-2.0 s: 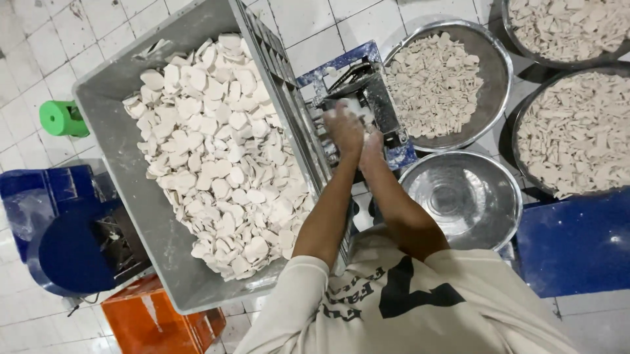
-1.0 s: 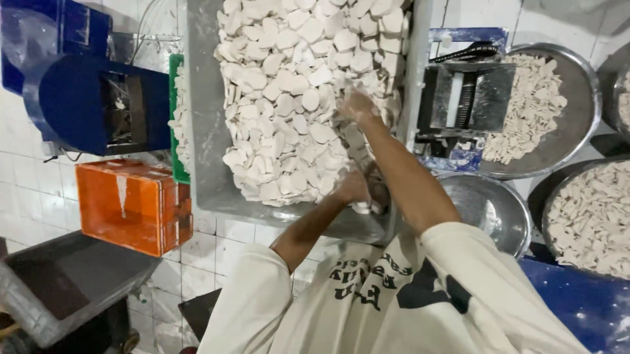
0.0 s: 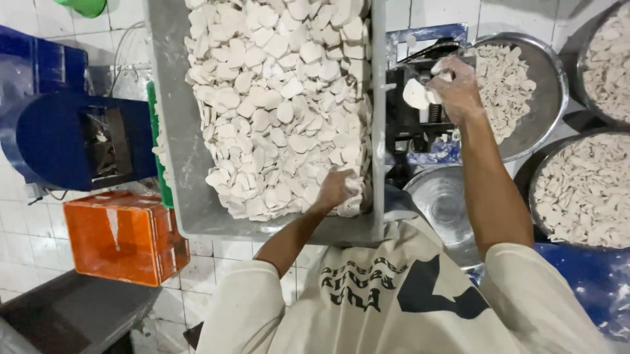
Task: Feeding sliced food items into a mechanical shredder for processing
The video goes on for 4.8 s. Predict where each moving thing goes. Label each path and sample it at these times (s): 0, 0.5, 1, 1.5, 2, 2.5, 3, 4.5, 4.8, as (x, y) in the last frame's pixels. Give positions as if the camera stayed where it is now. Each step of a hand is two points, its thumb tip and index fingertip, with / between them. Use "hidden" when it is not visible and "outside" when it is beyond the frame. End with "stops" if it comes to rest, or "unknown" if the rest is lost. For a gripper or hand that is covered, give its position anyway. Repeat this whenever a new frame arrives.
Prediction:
handful of white slices: (421, 91) (451, 85) (411, 104) (425, 106) hidden hidden hidden hidden hidden
handful of white slices: (351, 187) (322, 175) (405, 89) hidden hidden hidden hidden hidden hidden
handful of white slices: hidden hidden hidden hidden hidden (346, 83) (443, 103) (431, 105) (445, 111)
handful of white slices: hidden hidden hidden hidden hidden hidden (255, 108) (423, 99) (439, 107)
left hand: (357, 191)/(354, 174) (328, 175)/(312, 152) (414, 84)/(404, 78) (337, 80)/(324, 61) (305, 78)/(311, 24) (314, 58)/(306, 45) (246, 83)/(253, 88) (430, 92)/(427, 88) (442, 86)/(418, 90)
right hand: (429, 85)/(438, 64) (461, 83)/(465, 61) (419, 101)/(414, 96) (432, 100)/(431, 101) (339, 60)/(353, 13) (320, 101)/(338, 70) (425, 113)/(449, 88) (444, 103)/(445, 106) (453, 107)/(464, 107)

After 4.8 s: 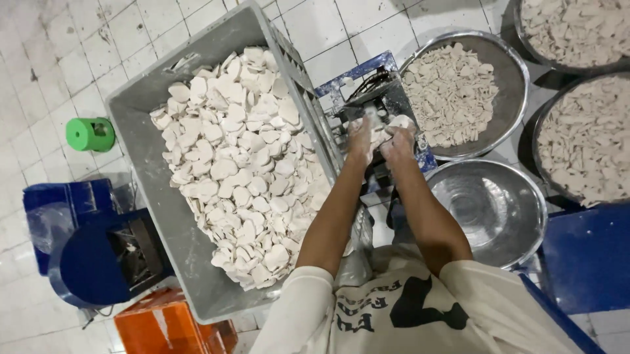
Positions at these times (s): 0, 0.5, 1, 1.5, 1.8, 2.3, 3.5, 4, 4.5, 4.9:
handful of white slices: hidden hidden hidden (249, 108) (283, 136) (334, 101) (361, 120) hidden hidden hidden
handful of white slices: hidden hidden hidden hidden (286, 149) (256, 176) (353, 110) hidden hidden hidden
left hand: (365, 113)/(353, 121) (335, 124)/(316, 103) (295, 181)/(274, 156) (309, 177)/(302, 168) (304, 172)/(285, 157) (265, 183)/(255, 182) (358, 112)/(337, 93) (327, 104)/(298, 96) (280, 175)/(253, 158) (307, 200)/(296, 169)
right hand: (390, 124)/(403, 118) (407, 110)/(407, 110) (235, 72)/(234, 30) (235, 107)/(242, 98) (280, 146)/(280, 119) (338, 123)/(336, 93) (371, 117)/(366, 110) (383, 116)/(378, 110) (388, 108)/(386, 111) (253, 126)/(254, 102)

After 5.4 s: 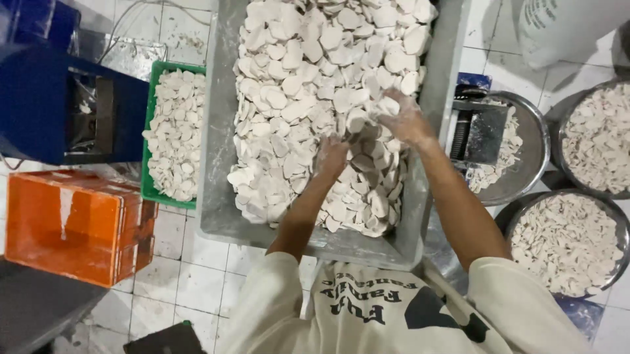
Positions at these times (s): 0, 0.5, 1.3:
handful of white slices: (386, 108) (483, 139) (472, 153)
handful of white slices: (337, 138) (319, 146) (464, 151)
left hand: (340, 140)/(331, 132) (323, 144)/(309, 140) (471, 151)/(485, 128)
right hand: (379, 117)/(384, 94) (484, 123)/(487, 124) (494, 145)/(486, 140)

